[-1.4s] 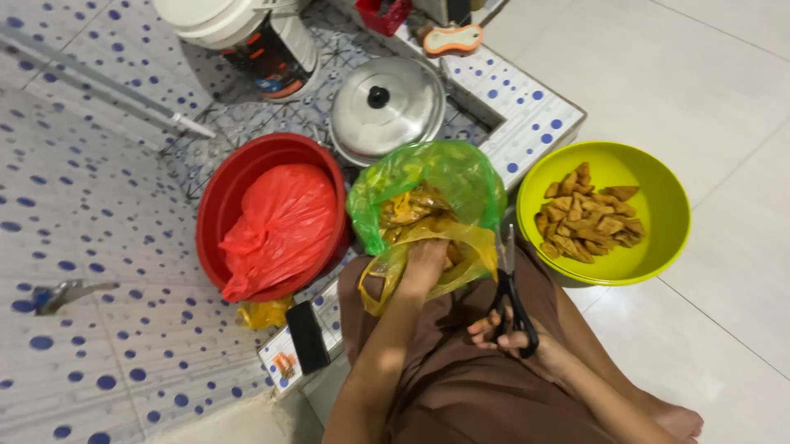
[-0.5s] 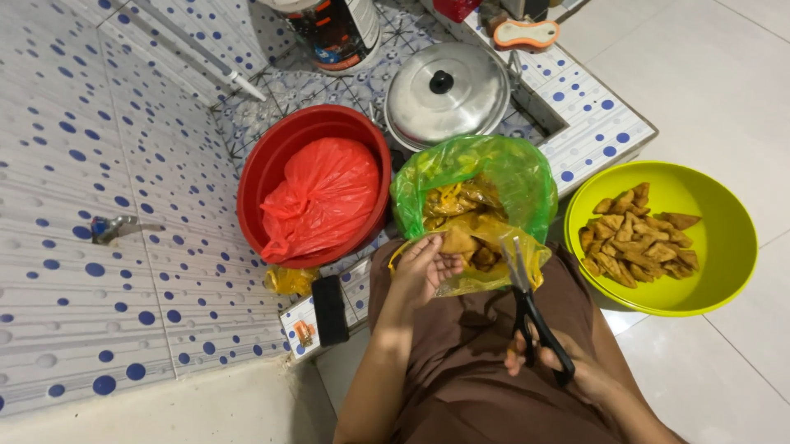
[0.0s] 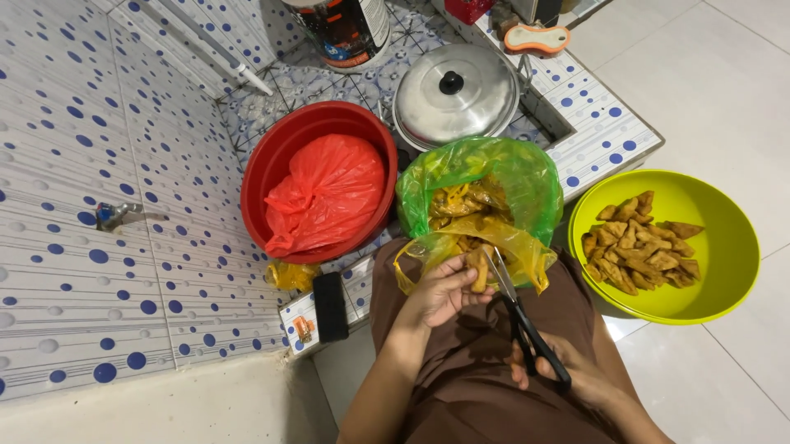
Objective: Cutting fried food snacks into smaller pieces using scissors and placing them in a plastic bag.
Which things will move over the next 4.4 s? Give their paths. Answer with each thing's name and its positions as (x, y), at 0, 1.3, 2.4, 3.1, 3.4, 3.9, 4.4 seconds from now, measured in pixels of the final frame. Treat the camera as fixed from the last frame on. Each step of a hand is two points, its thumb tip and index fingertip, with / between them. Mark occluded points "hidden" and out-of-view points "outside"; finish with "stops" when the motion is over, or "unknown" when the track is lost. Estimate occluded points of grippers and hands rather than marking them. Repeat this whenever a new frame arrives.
black-handled scissors: (518, 316) (512, 331) (514, 318) (527, 322) (637, 296) (707, 288) (658, 274)
fried tofu piece: (478, 269) (462, 251) (472, 259) (483, 264) (532, 260) (620, 263) hidden
left hand: (475, 275)/(486, 260) (463, 262)/(462, 237) (472, 268)/(475, 244) (481, 272)/(483, 248) (526, 267)/(529, 245) (610, 275)/(620, 250) (487, 263)/(488, 255)
right hand: (537, 362)/(516, 358) (524, 359)/(531, 378) (523, 350)/(527, 366) (546, 359)/(531, 368) (627, 356)/(613, 360) (722, 327)/(662, 329) (665, 307)/(624, 321)

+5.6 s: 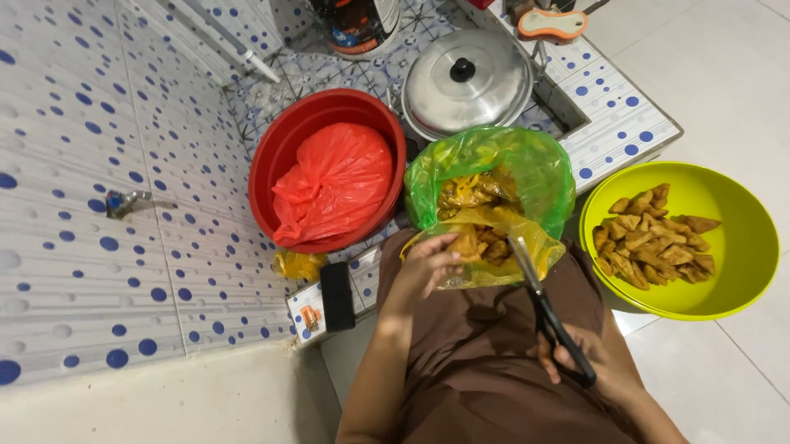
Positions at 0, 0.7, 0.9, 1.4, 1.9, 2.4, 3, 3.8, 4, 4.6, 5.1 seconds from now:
black-handled scissors: (544, 312) (519, 337) (517, 337) (514, 338) (511, 337) (515, 331) (519, 321) (571, 308) (626, 298) (640, 304) (620, 300)
fried tofu piece: (464, 243) (469, 253) (469, 250) (466, 246) (472, 252) (478, 250) (494, 262) (484, 242) (545, 258) (577, 234) (606, 213)
left hand: (461, 257)/(464, 238) (448, 260)/(450, 235) (442, 257)/(445, 231) (439, 261)/(441, 228) (449, 268)/(452, 240) (456, 268)/(459, 239) (479, 275)/(484, 248) (490, 247)/(491, 224) (559, 261)/(568, 243) (538, 244)/(545, 241) (490, 251)/(495, 251)
right hand: (556, 351)/(540, 349) (537, 371)/(523, 374) (536, 368)/(519, 374) (533, 374)/(518, 381) (530, 365)/(521, 385) (525, 364)/(539, 377) (533, 355)/(525, 370) (598, 343)/(551, 299) (638, 333)/(600, 323) (634, 320)/(612, 325) (613, 314)/(594, 332)

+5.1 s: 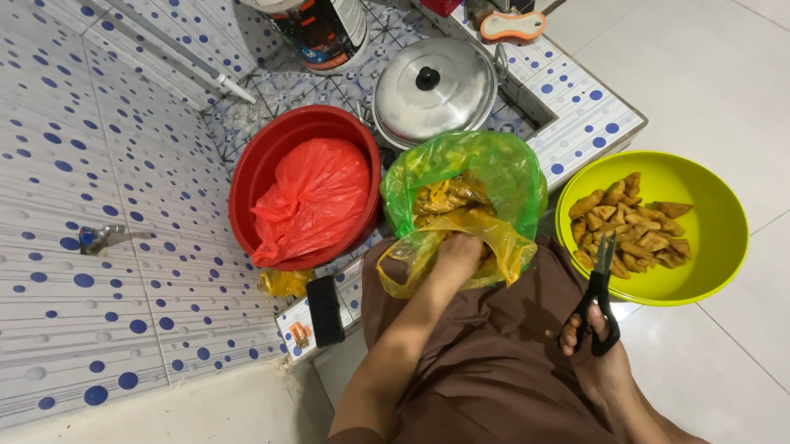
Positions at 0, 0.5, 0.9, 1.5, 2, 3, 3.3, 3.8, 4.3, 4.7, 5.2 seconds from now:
black-handled scissors: (597, 291) (599, 292) (531, 316) (506, 333) (502, 341) (501, 341) (499, 343) (505, 331) (508, 330) (596, 310) (704, 288)
fried tofu piece: hidden hidden (442, 257) (453, 276) (439, 255) (446, 260) (447, 260) (468, 275) (470, 275) (510, 259) (616, 271)
left hand: (471, 253)/(477, 252) (469, 251)/(466, 250) (427, 259)/(429, 242) (446, 283)/(451, 262) (433, 264)/(433, 242) (443, 271)/(443, 246) (442, 269)/(440, 245) (464, 284)/(466, 263) (467, 283)/(468, 262) (504, 265)/(508, 243) (612, 282)/(604, 245)
right hand: (592, 306)/(575, 325) (593, 309)/(577, 326) (532, 352)/(523, 352) (512, 364)/(517, 377) (522, 381)/(511, 383) (514, 373)/(523, 385) (514, 379)/(514, 387) (519, 369)/(513, 378) (526, 364)/(517, 377) (620, 352)/(601, 350) (713, 324)/(660, 326)

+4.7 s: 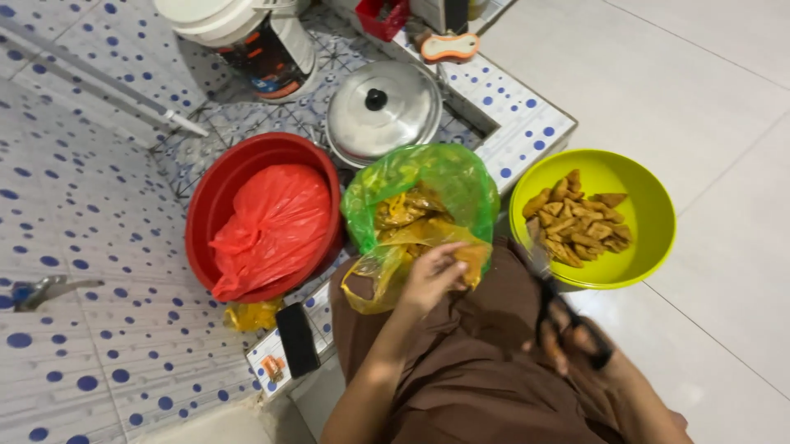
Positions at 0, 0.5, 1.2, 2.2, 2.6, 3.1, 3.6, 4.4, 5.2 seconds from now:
black-handled scissors: (551, 296) (642, 264) (593, 262) (479, 330) (469, 320) (456, 344) (455, 344) (456, 341) (460, 339)
fried tofu piece: (470, 260) (567, 260) hidden hidden hidden hidden hidden hidden hidden
fried tofu piece: hidden hidden hidden (408, 270) (414, 292) (398, 273) (396, 271) (399, 274) (407, 267)
left hand: (466, 266)/(467, 245) (564, 270)/(554, 237) (424, 262)/(426, 260) (396, 272)/(397, 261) (407, 299)/(411, 275) (393, 282)/(389, 271) (388, 279)/(386, 268) (400, 287)/(391, 271) (406, 280)/(400, 267)
right hand: (575, 332)/(560, 333) (652, 295)/(611, 305) (604, 291)/(570, 306) (498, 365)/(494, 371) (485, 354)/(484, 365) (480, 377)/(477, 386) (480, 375)/(478, 385) (482, 368)/(484, 385) (483, 366)/(481, 382)

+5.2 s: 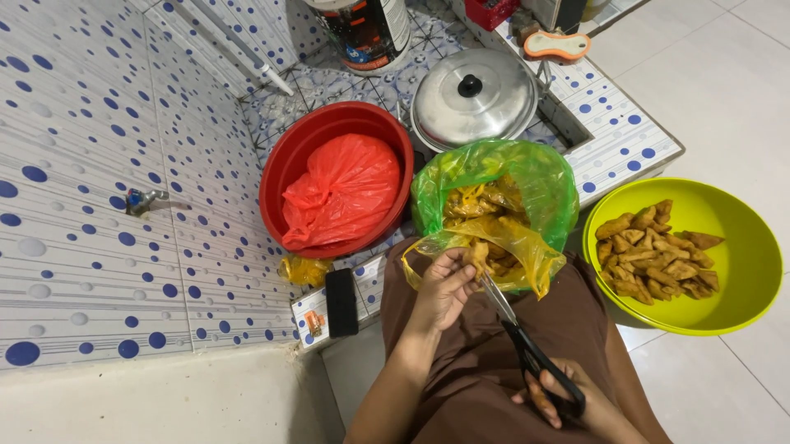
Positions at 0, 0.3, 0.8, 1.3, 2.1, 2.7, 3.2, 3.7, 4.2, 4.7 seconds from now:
black-handled scissors: (518, 339) (520, 334) (523, 336) (518, 332) (521, 260) (516, 271) (524, 288) (664, 328) (700, 305) (636, 299)
fried tofu piece: (476, 257) (481, 264) (483, 260) (478, 260) (489, 198) (490, 215) (488, 234) (574, 257) hidden hidden
left hand: (473, 269)/(469, 255) (477, 275)/(474, 258) (480, 274)/(478, 265) (471, 268)/(476, 253) (481, 201)/(482, 190) (484, 217)/(484, 211) (482, 235)/(483, 219) (575, 253)/(581, 248) (558, 304)/(563, 309) (480, 251)/(479, 255)
right hand: (539, 372)/(532, 387) (543, 363)/(539, 387) (539, 371)/(528, 381) (538, 370)/(529, 380) (532, 284)/(532, 299) (537, 314)/(531, 313) (531, 327)/(542, 338) (686, 375)/(662, 379) (708, 343)/(664, 351) (643, 326)/(614, 350)

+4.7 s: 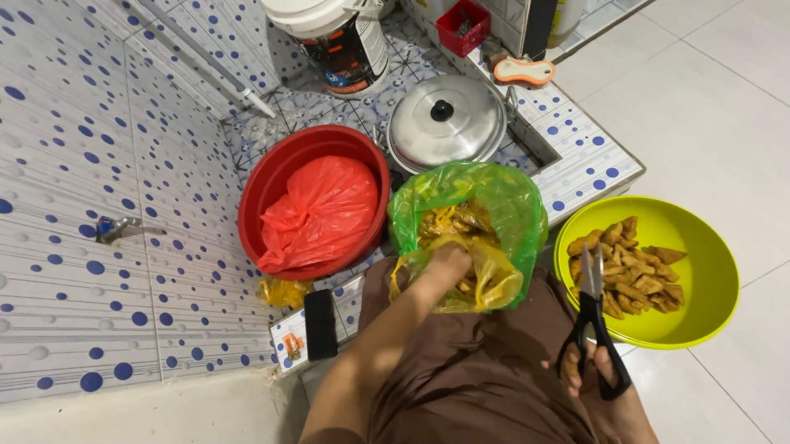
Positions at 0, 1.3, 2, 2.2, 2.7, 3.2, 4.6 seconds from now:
black-handled scissors: (591, 314) (467, 326) (498, 210) (495, 261) (492, 316) (486, 332) (494, 339)
fried tofu piece: hidden (416, 267) (428, 183) (432, 208) (427, 236) (426, 249) (456, 265)
left hand: (454, 269)/(453, 272) (409, 266)/(416, 258) (417, 185)/(424, 169) (423, 211)/(428, 196) (420, 240)/(419, 225) (421, 253)/(420, 231) (451, 271)/(453, 255)
right hand: (597, 341)/(574, 365) (477, 362)/(480, 378) (521, 247)/(518, 250) (518, 300)/(510, 300) (510, 353)/(507, 363) (503, 363)/(502, 380) (502, 379)/(499, 389)

